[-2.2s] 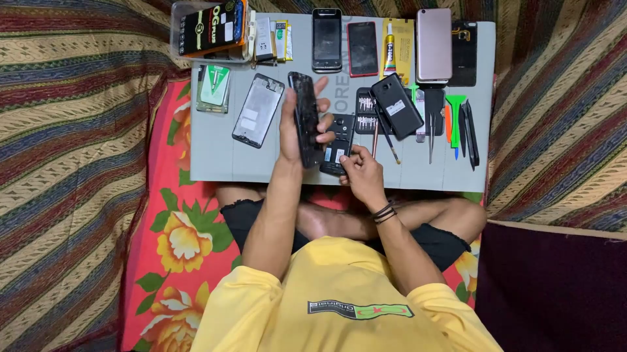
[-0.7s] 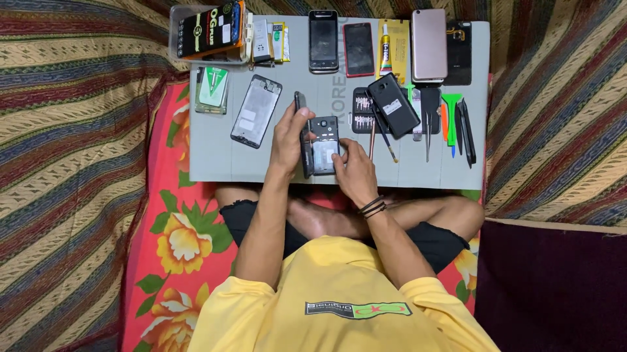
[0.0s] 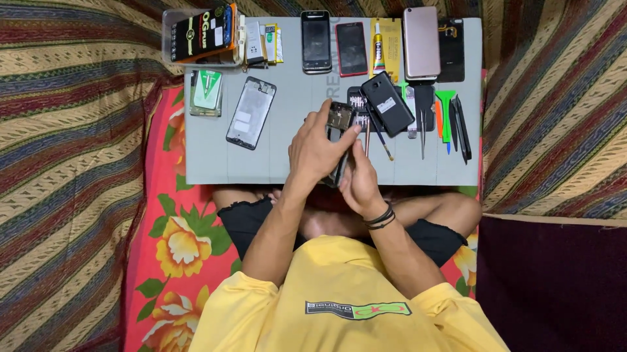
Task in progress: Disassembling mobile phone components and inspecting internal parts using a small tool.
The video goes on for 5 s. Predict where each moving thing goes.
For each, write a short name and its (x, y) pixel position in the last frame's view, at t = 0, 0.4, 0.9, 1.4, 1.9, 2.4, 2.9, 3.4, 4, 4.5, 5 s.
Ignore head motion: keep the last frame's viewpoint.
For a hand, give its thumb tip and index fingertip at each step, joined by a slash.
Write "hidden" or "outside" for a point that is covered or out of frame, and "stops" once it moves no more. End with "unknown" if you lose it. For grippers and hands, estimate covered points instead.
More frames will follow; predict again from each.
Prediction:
black smartphone with cracked screen: (338, 142) (341, 137) (340, 132) (343, 132) (342, 132) (339, 133) (344, 132) (355, 132) (353, 136) (353, 138) (357, 140)
left hand: (358, 129)/(327, 102) (349, 119)/(326, 94) (339, 116)/(328, 90) (349, 119)/(327, 89) (349, 116)/(324, 85) (354, 119)/(327, 83) (342, 118)/(323, 88) (362, 126)/(329, 85) (357, 122)/(334, 94) (361, 121)/(331, 97) (382, 136)/(340, 92)
right hand: (362, 149)/(344, 138) (345, 151)/(349, 122) (349, 150)/(351, 124) (352, 148)/(347, 128) (358, 142)/(345, 127) (347, 155)/(347, 130) (360, 150)/(363, 124) (366, 143)/(370, 120) (369, 142)/(366, 125) (373, 143)/(364, 130) (374, 155)/(362, 134)

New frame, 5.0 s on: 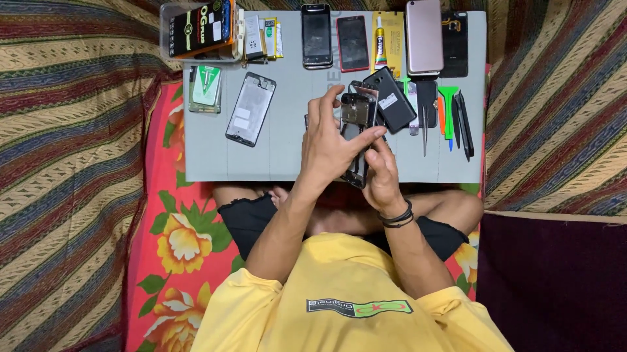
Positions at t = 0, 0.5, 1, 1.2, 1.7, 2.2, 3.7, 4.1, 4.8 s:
black smartphone with cracked screen: (357, 136) (380, 138) (382, 142) (382, 142) (376, 142) (355, 140) (349, 127) (341, 128) (467, 41)
left hand: (382, 132)/(340, 87) (347, 131)/(347, 106) (351, 136)/(346, 112) (353, 135)/(347, 112) (352, 134)/(343, 110) (363, 147)/(333, 99) (346, 131)/(343, 103) (334, 125)/(337, 102) (295, 125)/(283, 104)
right hand: (374, 151)/(362, 129) (420, 141)/(366, 135) (424, 142)/(367, 143) (426, 143)/(372, 144) (419, 146)/(368, 143) (366, 158)/(364, 133) (346, 160)/(357, 124) (362, 149)/(373, 119) (481, 70)/(485, 61)

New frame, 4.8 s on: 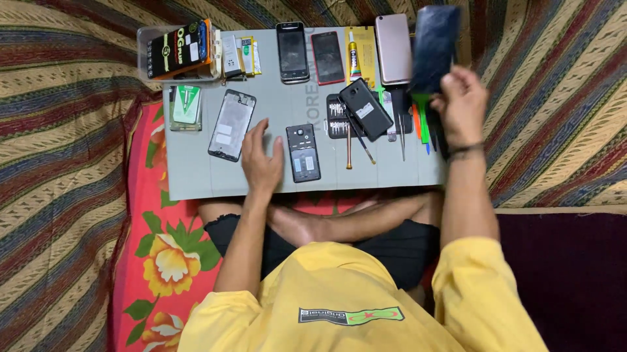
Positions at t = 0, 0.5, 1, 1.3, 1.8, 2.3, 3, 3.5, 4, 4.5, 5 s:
black phone without back cover: (304, 153) (304, 153) (304, 153) (304, 153) (304, 153) (303, 158) (301, 155) (300, 147) (298, 139) stops
left hand: (279, 139)/(266, 120) (282, 145)/(275, 131) (283, 145)/(278, 134) (283, 145)/(279, 135) (289, 149)/(282, 137) (292, 153)/(283, 139) (295, 153)/(285, 140) (296, 153)/(286, 140) (295, 154)/(288, 142) (296, 157)/(288, 143) (296, 158)/(279, 139)
right hand: (450, 77)/(454, 68) (449, 66)/(450, 62) (444, 70)/(445, 67) (444, 72)/(446, 68) (399, 96)/(396, 93) (314, 174)/(313, 166) (308, 180)/(313, 174) (302, 172)/(310, 168) (310, 165)/(313, 158) (330, 162)/(328, 161) (334, 162)/(330, 159)

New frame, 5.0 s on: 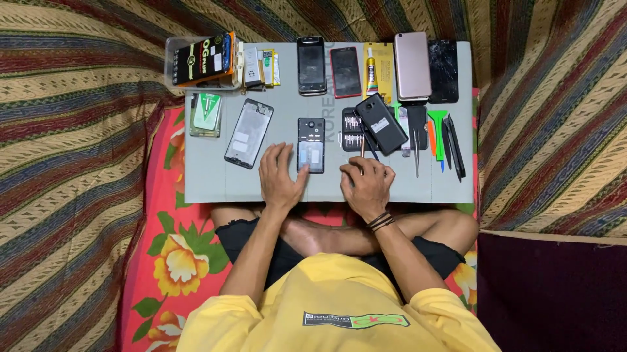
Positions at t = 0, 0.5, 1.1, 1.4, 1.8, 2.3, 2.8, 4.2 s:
black phone without back cover: (311, 146) (310, 142) (310, 145) (310, 144) (307, 144) (310, 143) (315, 143) (322, 165)
small copper-colored screwdriver: (362, 152) (362, 152) (372, 163) (374, 161) (361, 166) (352, 168) (370, 167) (354, 149)
left hand: (309, 165)/(293, 145) (325, 151)/(302, 123) (318, 158)/(300, 117) (317, 157)/(301, 119) (315, 154)/(297, 119) (320, 157)/(298, 127) (315, 145)/(310, 135) (315, 144)/(334, 134)
right hand: (346, 171)/(342, 168) (354, 170)/(353, 166) (372, 173)/(373, 159) (377, 174)/(382, 159) (363, 177)/(360, 161) (351, 177)/(349, 162) (359, 169)/(354, 167) (363, 149)/(361, 147)

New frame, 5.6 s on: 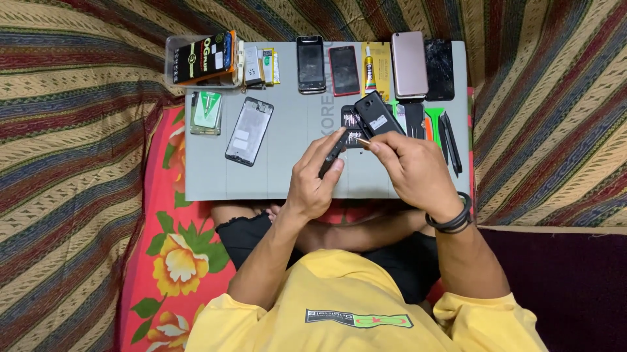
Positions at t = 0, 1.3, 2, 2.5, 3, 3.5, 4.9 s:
left hand: (340, 159)/(344, 129) (338, 156)/(343, 130) (326, 156)/(343, 127) (326, 155)/(344, 127) (327, 156)/(344, 129) (328, 155)/(343, 128) (341, 154)/(344, 129)
right hand: (378, 142)/(367, 148) (369, 144)/(367, 139) stops

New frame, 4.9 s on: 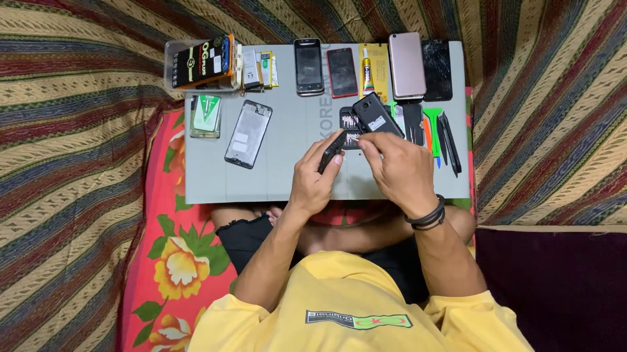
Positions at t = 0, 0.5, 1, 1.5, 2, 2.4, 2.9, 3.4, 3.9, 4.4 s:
black phone without back cover: (331, 155) (331, 156) (329, 157) (328, 161) (329, 161) (329, 159) (327, 164) (297, 163) (308, 158) (308, 157)
small copper-colored screwdriver: (361, 142) (365, 142) (365, 144) (363, 144) (359, 142) (361, 144) (363, 143) (371, 146) (363, 156) (361, 158)
left hand: (339, 155)/(341, 130) (340, 156)/(342, 130) (337, 154)/(340, 131) (337, 147)/(337, 162) (336, 154)/(339, 159) (335, 155)/(340, 145) (334, 153)/(335, 161) (299, 151)/(302, 154) (312, 146)/(297, 135) (313, 146)/(293, 135)
right hand: (364, 143)/(361, 142) (361, 144)/(360, 139) (359, 146)/(357, 137) (359, 144)/(359, 142) (362, 144)/(363, 146) (357, 148)/(357, 140) (356, 146)/(356, 139) (366, 148)/(366, 140) (356, 158)/(358, 150) (355, 160)/(358, 153)

